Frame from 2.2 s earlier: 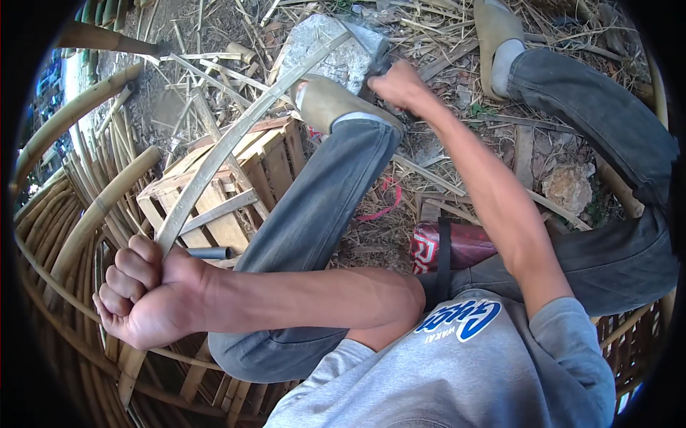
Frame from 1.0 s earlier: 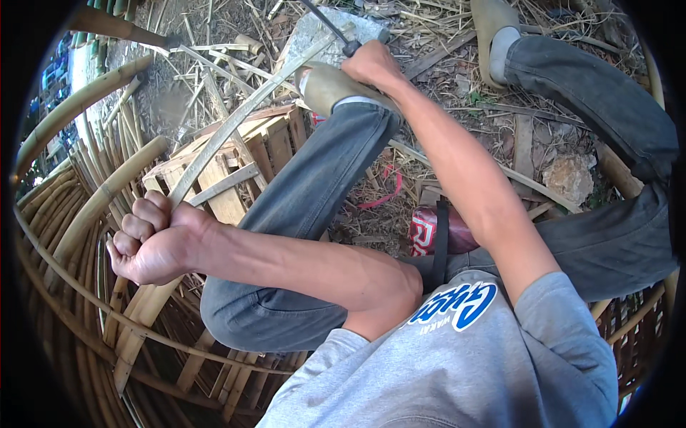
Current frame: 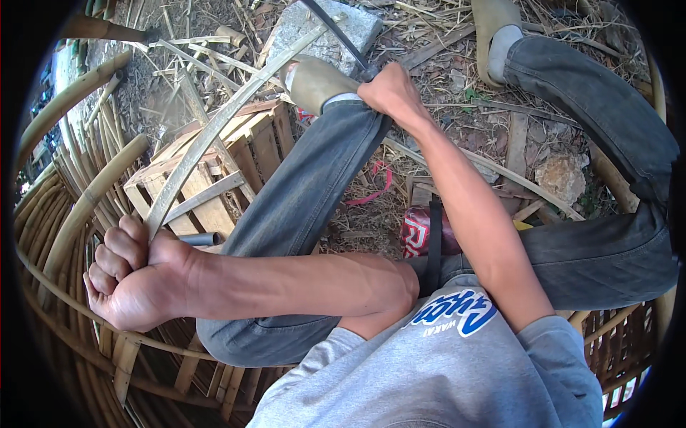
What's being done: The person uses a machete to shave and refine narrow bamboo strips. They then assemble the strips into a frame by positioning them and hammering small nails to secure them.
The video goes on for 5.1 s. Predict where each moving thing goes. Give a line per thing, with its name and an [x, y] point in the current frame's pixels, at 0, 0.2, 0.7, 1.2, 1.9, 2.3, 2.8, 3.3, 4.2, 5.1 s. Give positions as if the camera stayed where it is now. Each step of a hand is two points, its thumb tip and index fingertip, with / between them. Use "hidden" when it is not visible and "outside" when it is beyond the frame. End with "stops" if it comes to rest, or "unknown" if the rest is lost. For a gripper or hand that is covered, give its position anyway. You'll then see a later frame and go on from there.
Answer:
pale bamboo strip: [206, 139] [212, 125] [214, 122] [211, 124] [202, 147] [204, 136] [199, 142] [203, 145] outside [229, 336]
machete with curved black handle: [354, 51] [353, 25] [363, 25] [363, 30] [353, 49] [362, 41] [391, 53] [386, 51] [360, 85] [353, 73]
left hand: [91, 267]/[119, 290] [91, 259]/[118, 289] [89, 257]/[114, 284] [94, 258]/[118, 281] [97, 254]/[121, 274] [100, 255]/[121, 275] [98, 260]/[124, 276] [98, 266]/[124, 285] outside [116, 365]/[154, 385]
right hand: [369, 91]/[378, 87] [357, 59]/[365, 58] [365, 58]/[373, 58] [374, 63]/[382, 59] [364, 76]/[374, 82] [372, 72]/[382, 78] [395, 91]/[402, 96] [387, 84]/[394, 89] [371, 127]/[388, 131] [349, 127]/[382, 137]

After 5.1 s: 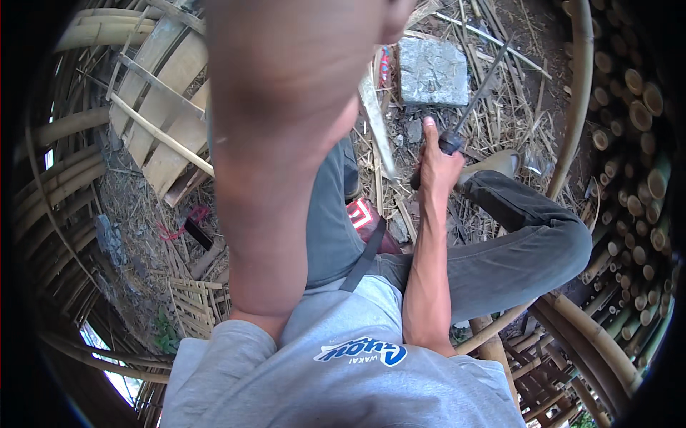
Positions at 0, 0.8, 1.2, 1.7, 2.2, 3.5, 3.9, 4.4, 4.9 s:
pale bamboo strip: [370, 102] outside [67, 117] [154, 86] [171, 81] [144, 104] stops
machete with curved black handle: [467, 112] outside [132, 1] outside outside [227, 8] [227, 8] outside [106, 175]
hammer with dark blue handle: [194, 44] [194, 44] [194, 44] [194, 44] [194, 44] outside outside outside outside
right hand: [427, 121]/[424, 144] [402, 51]/[425, 69] [146, 46]/[181, 36] [282, 13]/[322, 9] [254, 16]/outside outside outside outside outside

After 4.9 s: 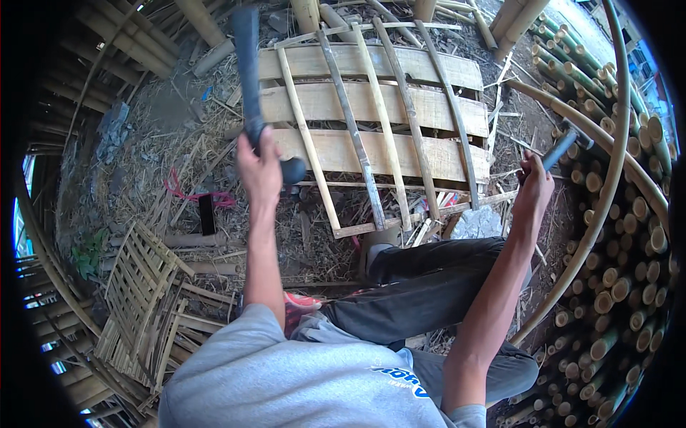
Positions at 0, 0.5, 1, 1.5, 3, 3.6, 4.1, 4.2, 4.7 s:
pale bamboo strip: [384, 120] [384, 120] [385, 117] [447, 116] [480, 139] [454, 118] [417, 102] [415, 102] [405, 103]
machete with curved black handle: [252, 102] [272, 123] stops
hammer with dark blue handle: [558, 151] [461, 116] [415, 108] [484, 121] [500, 130] [488, 136] [461, 109] [462, 112] [480, 123]
bamboo slat frame: [382, 128] [382, 128] [382, 128] [381, 131] [398, 105] stops
left hand: [272, 130]/[270, 133] [288, 150]/[272, 153] [289, 152]/[269, 151] [370, 136]/[349, 127] [376, 88]/[367, 69] [411, 127]/[403, 125] [405, 142]/[402, 136] [404, 142]/[399, 136] [394, 147]/[390, 136]
right hand: [531, 151]/[526, 152] [422, 137]/[440, 156] [400, 153]/[410, 160] [450, 136]/[456, 145] [466, 150]/[473, 160] [443, 127]/[449, 136] [414, 115]/[420, 132] [417, 119]/[421, 133] [435, 122]/[439, 133]

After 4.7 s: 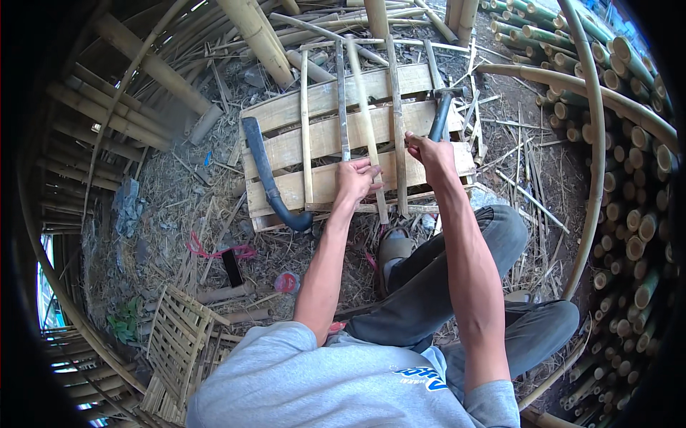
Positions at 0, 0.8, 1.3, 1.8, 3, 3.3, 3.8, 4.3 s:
hammer with dark blue handle: [439, 120] [443, 125] [444, 123] [444, 123] [456, 127] stops
right hand: [406, 133]/[413, 142] [414, 135]/[416, 142] [415, 136]/[416, 144] [416, 137]/[418, 145] [432, 135]/[432, 140] stops

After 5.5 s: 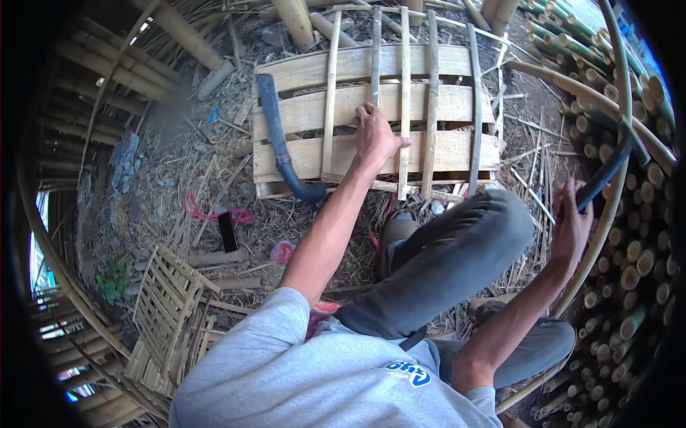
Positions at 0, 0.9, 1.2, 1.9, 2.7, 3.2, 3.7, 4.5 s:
pale bamboo strip: [405, 102] [402, 101] [407, 96] [446, 95] [459, 108] [449, 112] [401, 96] [407, 102]
hammer with dark blue handle: [602, 177] [531, 211] [565, 224] [518, 208] [518, 210] [513, 208] [517, 202] [523, 215]
left hand: [406, 142]/[365, 106] [403, 142]/[365, 111] [403, 138]/[377, 114] [460, 135]/[452, 135] [458, 140]/[449, 139] [449, 146]/[441, 143] [410, 129]/[406, 129] [409, 137]/[403, 135]
right hand: [571, 178]/[567, 188] [513, 215]/[506, 228] [538, 221]/[531, 232] [508, 232]/[509, 242] [505, 227]/[506, 236] [499, 225]/[499, 236] [501, 226]/[501, 235] [506, 231]/[503, 244]

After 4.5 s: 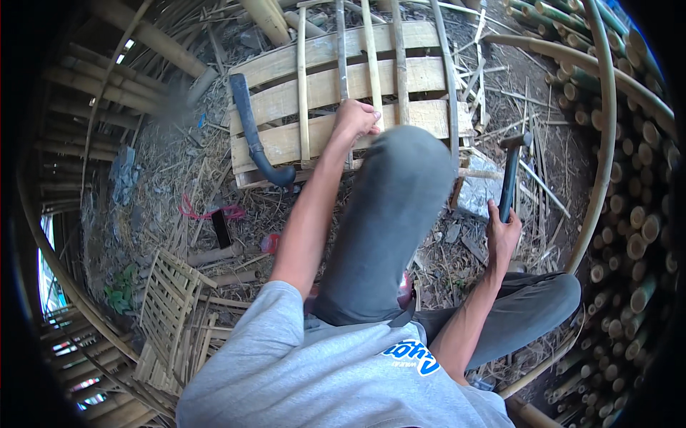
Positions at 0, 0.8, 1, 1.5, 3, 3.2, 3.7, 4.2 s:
pale bamboo strip: [374, 80] [367, 90] [370, 89] [370, 93] [377, 98] [378, 100] [376, 103] [393, 80]
hammer with dark blue handle: [508, 182] [500, 256] [500, 221] [496, 211] [495, 195] [496, 191] [504, 217] [544, 229]
bamboo slat frame: [373, 79] [373, 79] [373, 79] [373, 79] [373, 79] [373, 79] [374, 100] [392, 80]
left hand: [379, 114]/[374, 113] [372, 119]/[360, 91] [369, 118]/[362, 86] [368, 123]/[373, 109] [380, 123]/[385, 105] [382, 122]/[384, 102] [386, 124]/[341, 98] [401, 116]/[364, 100]
right hand: [491, 201]/[491, 215] [480, 239]/[478, 249] [475, 213]/[476, 220] [474, 204]/[477, 210] [478, 206]/[485, 211] [478, 206]/[488, 209] [490, 213]/[494, 218] [519, 219]/[517, 227]

